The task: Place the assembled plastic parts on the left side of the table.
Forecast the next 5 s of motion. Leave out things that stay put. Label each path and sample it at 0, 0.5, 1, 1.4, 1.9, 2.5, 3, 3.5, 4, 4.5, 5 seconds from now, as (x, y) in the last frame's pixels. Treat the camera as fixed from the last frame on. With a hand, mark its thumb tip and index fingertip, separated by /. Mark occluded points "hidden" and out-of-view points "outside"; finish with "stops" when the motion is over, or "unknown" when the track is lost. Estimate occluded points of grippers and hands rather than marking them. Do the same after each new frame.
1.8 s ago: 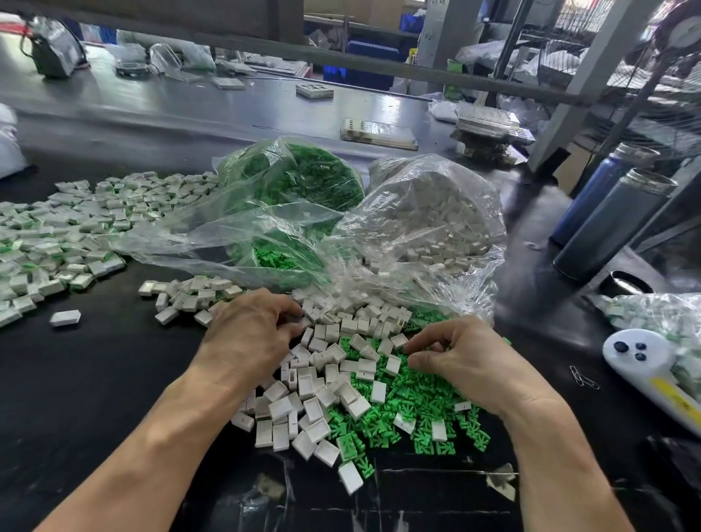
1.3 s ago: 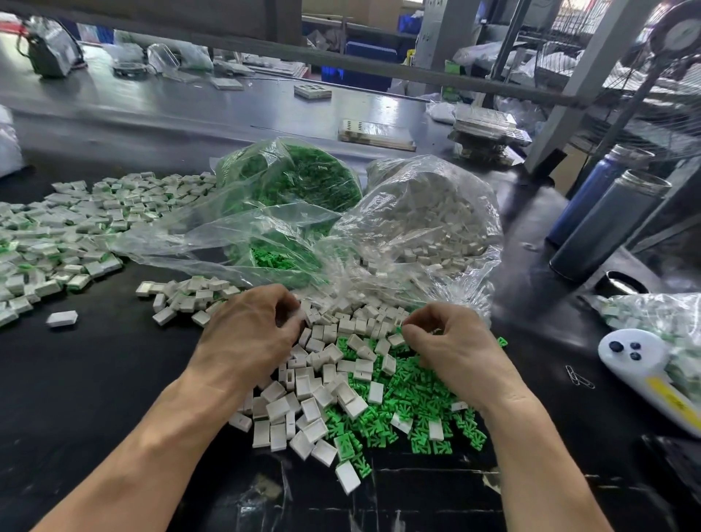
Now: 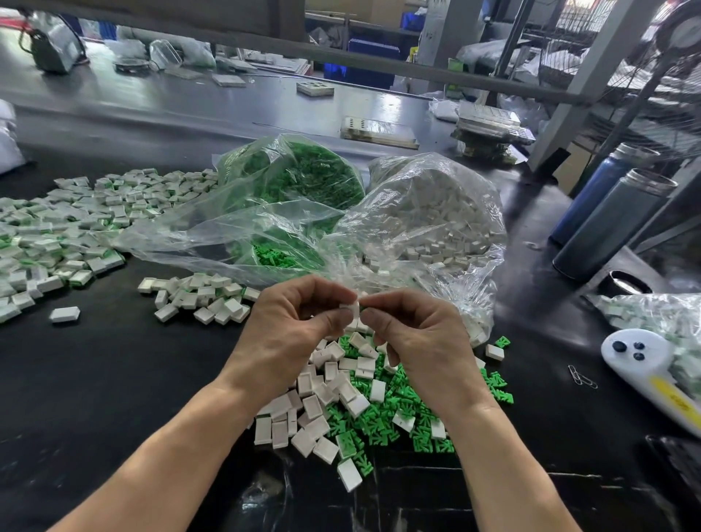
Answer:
white plastic housing: (349, 309) (354, 306) (351, 312) (355, 319) (352, 314) (372, 309) (374, 311) (379, 316) stops
green plastic insert: hidden (362, 301) hidden hidden hidden (383, 307) (384, 312) (388, 317) (387, 315) hidden hidden
left hand: (351, 317)/(353, 299) (353, 311)/(355, 294) (351, 321)/(363, 298) (353, 325)/(367, 306) (351, 320)/(364, 307) (374, 313)/(379, 302) (378, 318)/(378, 307) (386, 325)/(383, 317) (388, 327)/(386, 320) (385, 323)/(385, 318) (387, 319)/(387, 317)
right hand: (365, 316)/(362, 305) (366, 308)/(361, 315) (362, 314)/(360, 325) (363, 322)/(364, 329) (359, 318)/(359, 327) (392, 275)/(352, 329) (398, 275)/(352, 333) (394, 280)/(350, 321) (396, 286)/(346, 301) (395, 288)/(346, 296) (394, 287)/(344, 302)

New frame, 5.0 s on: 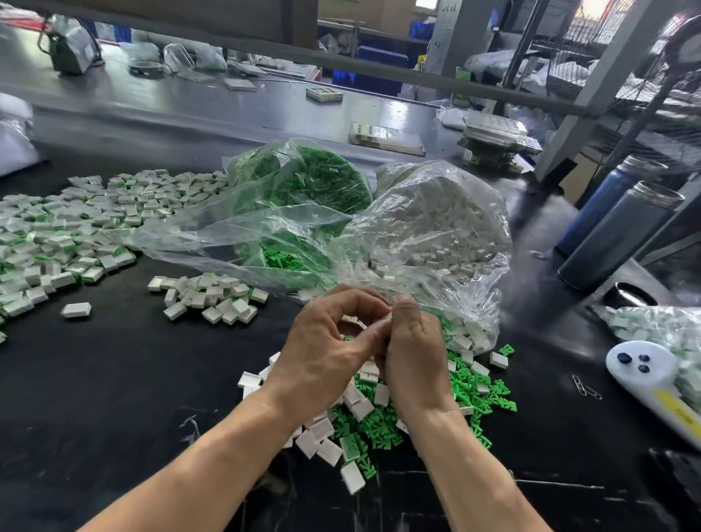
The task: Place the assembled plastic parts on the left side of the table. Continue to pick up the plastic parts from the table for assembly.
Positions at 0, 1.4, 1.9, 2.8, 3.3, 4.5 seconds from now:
left hand: (393, 323)/(393, 321) (273, 291)/(271, 290) (250, 287)/(250, 283) (319, 323)/(315, 331) (328, 303)/(326, 299) (368, 326)/(359, 306)
right hand: (401, 292)/(351, 305) (407, 305)/(407, 323) (417, 328)/(420, 337) (403, 344)/(405, 339) (405, 342)/(411, 347) (372, 310)/(370, 309)

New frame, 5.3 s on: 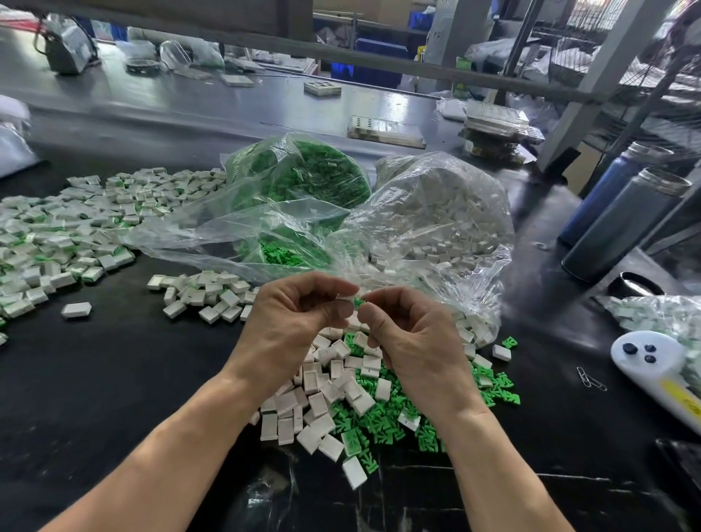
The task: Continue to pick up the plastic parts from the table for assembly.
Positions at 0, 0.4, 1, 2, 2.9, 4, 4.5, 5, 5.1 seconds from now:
white plastic housing: (346, 302) (347, 307) (348, 313) (352, 316) (352, 306) (361, 308) (371, 304) (383, 314) (383, 314)
green plastic insert: (357, 302) (357, 308) (355, 315) hidden hidden (373, 307) (383, 304) (391, 313) (391, 313)
left hand: (350, 309)/(355, 290) (352, 313)/(352, 305) (347, 321)/(351, 312) (345, 321)/(354, 314) (353, 316)/(358, 297) (367, 319)/(369, 302) (372, 314)/(377, 302) (389, 325)/(385, 316) (389, 324)/(385, 319)
right hand: (363, 308)/(363, 304) (359, 316)/(361, 315) (358, 321)/(359, 324) (362, 322)/(359, 320) (366, 308)/(361, 317) (375, 310)/(367, 322) (390, 276)/(355, 324) (399, 284)/(354, 320) (396, 291)/(349, 318)

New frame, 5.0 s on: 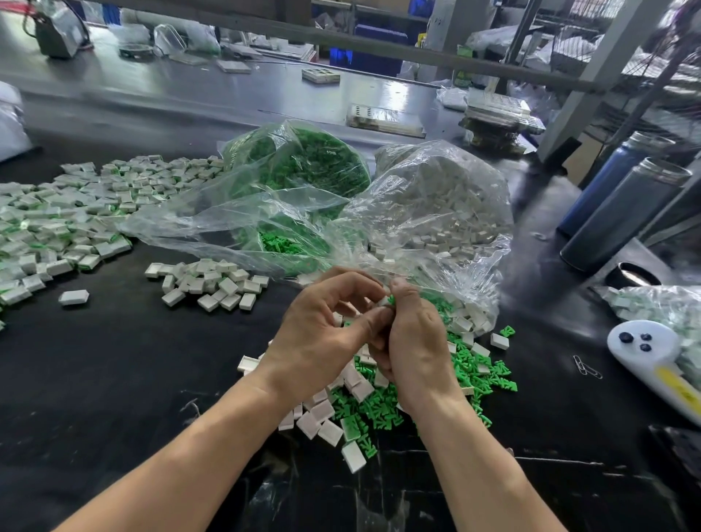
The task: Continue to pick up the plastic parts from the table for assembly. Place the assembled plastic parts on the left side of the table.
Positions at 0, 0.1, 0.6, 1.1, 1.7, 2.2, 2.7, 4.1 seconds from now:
white plastic housing: (383, 302) (383, 302) (382, 298) (383, 298) (385, 298) (361, 288) (364, 292) hidden
green plastic insert: (391, 301) (391, 301) (389, 296) (389, 296) (378, 289) (369, 283) hidden hidden
left hand: (389, 313)/(385, 304) (388, 312)/(385, 307) (389, 305)/(387, 304) (387, 305)/(386, 305) (389, 305)/(389, 303) (369, 291)/(367, 287) (365, 299)/(366, 294) (306, 342)/(279, 337)
right hand: (399, 272)/(354, 307) (396, 279)/(349, 305) (394, 282)/(345, 281) (395, 282)/(345, 280) (395, 281)/(347, 282) (387, 270)/(374, 281) (372, 288)/(368, 289) (408, 308)/(417, 323)

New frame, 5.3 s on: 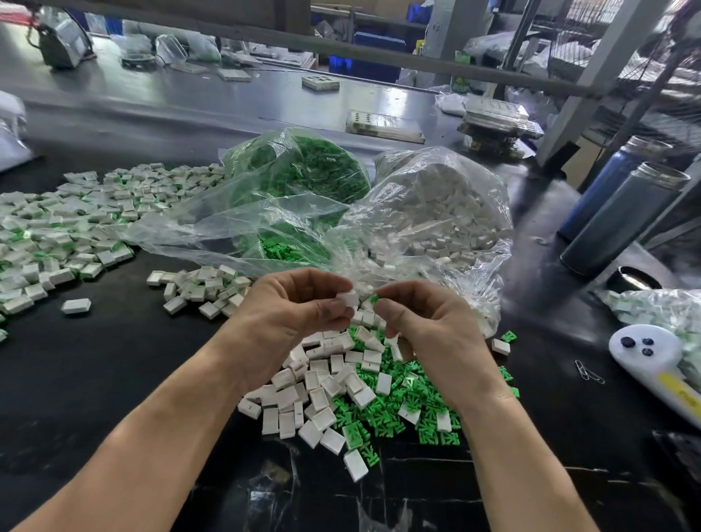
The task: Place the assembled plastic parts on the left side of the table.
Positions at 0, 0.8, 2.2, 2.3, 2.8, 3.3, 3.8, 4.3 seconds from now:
white plastic housing: (347, 298) (356, 299) (356, 296) (356, 296) (357, 296) (359, 310) (360, 316) (363, 309)
left hand: (341, 309)/(349, 292) (352, 308)/(354, 291) (361, 306)/(362, 287) (360, 307)/(362, 287) (351, 308)/(362, 287) (347, 319)/(365, 302) (350, 320)/(371, 309) (353, 321)/(371, 305)
right hand: (378, 305)/(377, 299) (370, 305)/(368, 297) (375, 301)/(368, 285) (375, 301)/(367, 285) (365, 305)/(364, 307) (364, 321)/(366, 323) (365, 328)/(365, 330) (370, 321)/(368, 324)

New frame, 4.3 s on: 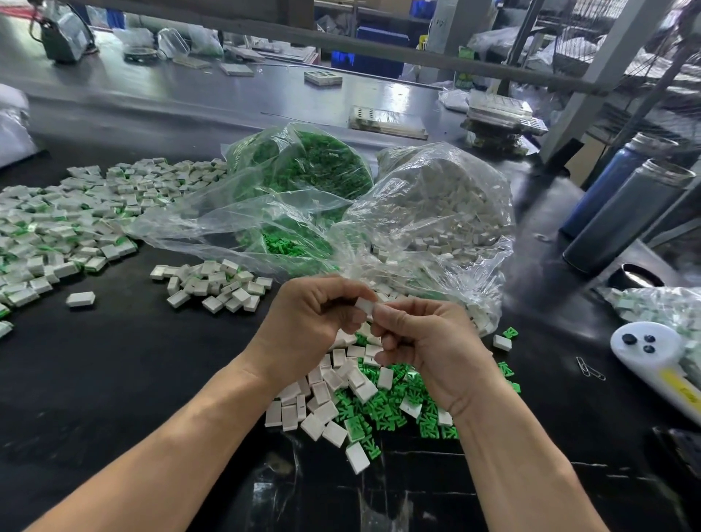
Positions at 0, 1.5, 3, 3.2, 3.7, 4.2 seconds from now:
white plastic housing: (365, 305) (389, 304) (379, 294) (364, 284) (363, 296) (247, 276)
green plastic insert: hidden hidden (389, 292) (371, 281) hidden hidden
left hand: (355, 316)/(373, 301) (395, 314)/(397, 300) (387, 301)/(382, 295) (371, 289)/(367, 283) (374, 303)/(371, 289) (263, 268)/(255, 263)
right hand: (372, 316)/(370, 320) (406, 272)/(360, 281) (413, 263)/(371, 311) (385, 281)/(376, 285) (378, 289)/(369, 298) (398, 289)/(393, 312)

